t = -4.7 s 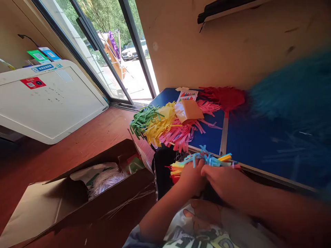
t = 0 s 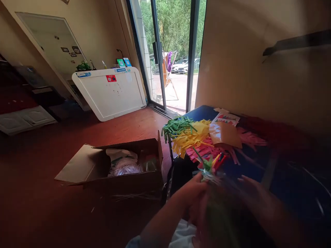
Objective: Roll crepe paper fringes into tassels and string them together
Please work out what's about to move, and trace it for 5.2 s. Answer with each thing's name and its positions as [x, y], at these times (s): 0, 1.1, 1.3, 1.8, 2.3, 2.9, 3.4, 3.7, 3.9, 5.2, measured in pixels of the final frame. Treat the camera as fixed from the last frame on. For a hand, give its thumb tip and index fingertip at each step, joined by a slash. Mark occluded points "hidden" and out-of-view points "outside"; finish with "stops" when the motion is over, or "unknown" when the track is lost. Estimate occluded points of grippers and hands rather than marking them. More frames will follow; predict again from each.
multicolored crepe paper tassel bundle: [212, 185] [216, 192] [218, 193] [216, 190] [227, 212] [215, 180] [216, 187] [225, 190] [232, 198] [225, 193]
thin white ribbon: [315, 183] [313, 185] [314, 185] [310, 184] [288, 179] [266, 175] [254, 169] [249, 182] [269, 201] hidden
left hand: [212, 190]/[214, 176] [212, 195]/[216, 180] [214, 196]/[218, 179] [216, 197]/[218, 177] [220, 230]/[229, 209] [219, 183]/[216, 171] [231, 204]/[231, 190] [221, 191]/[224, 181] [227, 210]/[236, 197] [219, 192]/[224, 181]
right hand: [240, 191]/[238, 180] [246, 199]/[238, 202] [242, 192]/[235, 189] [228, 193]/[228, 196] unknown

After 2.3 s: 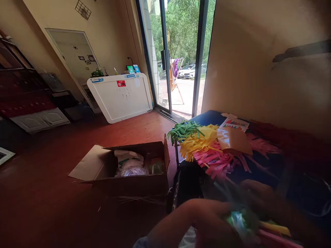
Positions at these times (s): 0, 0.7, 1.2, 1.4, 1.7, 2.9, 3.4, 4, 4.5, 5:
multicolored crepe paper tassel bundle: [238, 220] [225, 186] [226, 194] [235, 197] [243, 206] [235, 200] [233, 191] [236, 207] [235, 203] [256, 232]
thin white ribbon: [305, 189] [279, 183] [266, 176] [261, 191] [284, 212] hidden [292, 209] [307, 223] [314, 247] [304, 202]
left hand: [230, 238]/[240, 217] [229, 189]/[226, 177] [241, 213]/[242, 198] [232, 198]/[234, 188] [238, 218]/[247, 205] [229, 199]/[234, 188] [235, 189]/[235, 179] [239, 223]/[240, 209] [240, 206]/[235, 197] [253, 241]/[256, 225]

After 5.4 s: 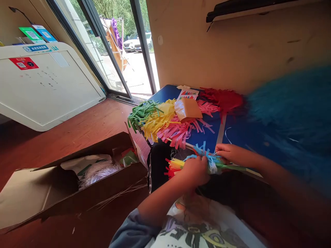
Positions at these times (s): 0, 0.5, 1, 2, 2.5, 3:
multicolored crepe paper tassel bundle: [203, 165] [199, 165] [206, 167] [205, 167] [215, 180] [207, 159]
thin white ribbon: [227, 138] [221, 160] [210, 165] [217, 172] [221, 177] [218, 154]
left hand: [206, 176]/[205, 164] [204, 173]/[200, 162] [206, 176]/[207, 164] [208, 166]/[210, 154] [215, 190]/[213, 176] [211, 156]/[210, 147]
right hand: [217, 154]/[219, 157] [225, 162]/[229, 167] [232, 168]/[230, 168] unknown

